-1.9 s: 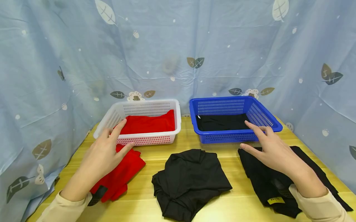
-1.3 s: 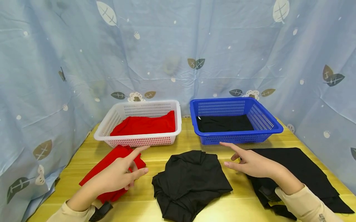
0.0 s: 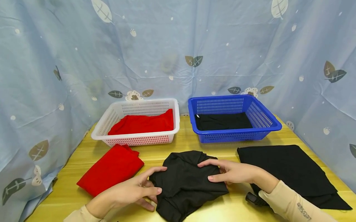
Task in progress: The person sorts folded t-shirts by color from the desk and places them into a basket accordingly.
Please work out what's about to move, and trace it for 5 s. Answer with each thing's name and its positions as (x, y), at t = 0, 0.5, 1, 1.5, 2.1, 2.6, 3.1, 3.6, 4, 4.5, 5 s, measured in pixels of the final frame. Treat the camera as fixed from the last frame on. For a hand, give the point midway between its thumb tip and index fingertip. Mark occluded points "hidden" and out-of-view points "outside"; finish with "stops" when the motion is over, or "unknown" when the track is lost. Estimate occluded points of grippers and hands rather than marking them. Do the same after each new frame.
wrinkled black t-shirt: (187, 184) (187, 182) (186, 179) (185, 176) (184, 170) (186, 162) (194, 146) (207, 126) (213, 117) (220, 111) (222, 112)
left hand: (162, 179) (167, 178) (167, 177) (166, 176) (161, 170) (162, 161) (172, 143) (185, 124) (195, 114) (201, 108) (205, 110)
right hand: (203, 172) (201, 175) (201, 175) (200, 176) (199, 171) (202, 163) (212, 147) (222, 126) (228, 116) (232, 109) (232, 112)

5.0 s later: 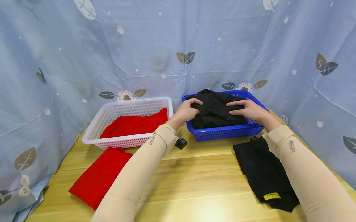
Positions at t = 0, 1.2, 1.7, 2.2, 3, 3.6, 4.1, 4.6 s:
wrinkled black t-shirt: (216, 110) (219, 117) stops
left hand: (199, 108) (205, 114) (201, 110) (204, 107) (219, 140) (238, 167) (247, 176) (244, 176)
right hand: (227, 109) (237, 116) (237, 113) (234, 109) (257, 126) (281, 151) (295, 159) (285, 160)

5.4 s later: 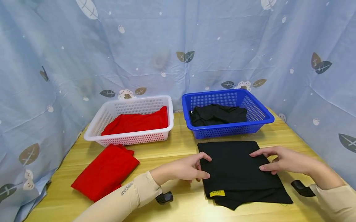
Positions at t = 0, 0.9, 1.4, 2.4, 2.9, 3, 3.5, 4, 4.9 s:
folded black t-shirt with yellow tag: (240, 173) (219, 175) (218, 176) (220, 166) (224, 130) (224, 125) (225, 110) (225, 103) (225, 103)
left hand: (209, 170) (184, 162) (190, 161) (196, 153) (198, 119) (198, 114) (203, 101) (204, 96) (205, 100)
right hand: (255, 162) (240, 162) (233, 161) (236, 156) (238, 120) (238, 114) (237, 99) (238, 91) (237, 95)

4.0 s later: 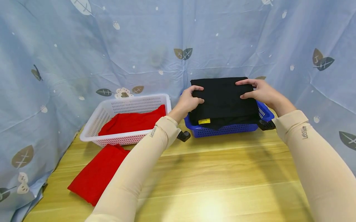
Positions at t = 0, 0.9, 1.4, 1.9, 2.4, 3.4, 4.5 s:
folded black t-shirt with yellow tag: (224, 102) (224, 101) (222, 106) (222, 109) stops
left hand: (202, 94) (203, 99) (201, 106) (202, 109) (204, 112) (194, 111) (128, 150)
right hand: (237, 89) (236, 93) (235, 99) (239, 101) (236, 108) (223, 104) (171, 128)

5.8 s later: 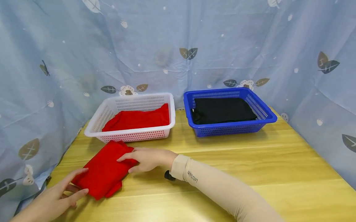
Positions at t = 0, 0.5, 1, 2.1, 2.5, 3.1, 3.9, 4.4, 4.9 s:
folded red t-shirt: (107, 169) (106, 170) (110, 172) (121, 176) (129, 177) (152, 177) (161, 176) (162, 177) (155, 162)
left hand: (87, 182) (89, 183) (92, 181) (103, 180) (112, 180) (134, 180) (147, 173) (149, 174) (140, 158)
right hand: (122, 167) (123, 166) (126, 173) (132, 169) (143, 171) (165, 171) (174, 171) (173, 172) (170, 156)

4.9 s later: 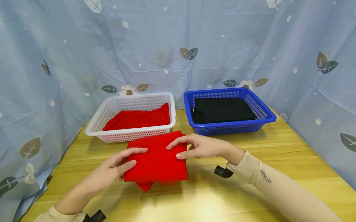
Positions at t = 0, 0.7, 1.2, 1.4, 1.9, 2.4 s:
folded red t-shirt: (156, 159) (141, 120) (138, 110) (138, 112) (138, 119) (138, 120)
left hand: (141, 156) (125, 117) (125, 107) (126, 110) (125, 121) (124, 123)
right hand: (171, 154) (154, 115) (148, 107) (146, 110) (146, 121) (150, 123)

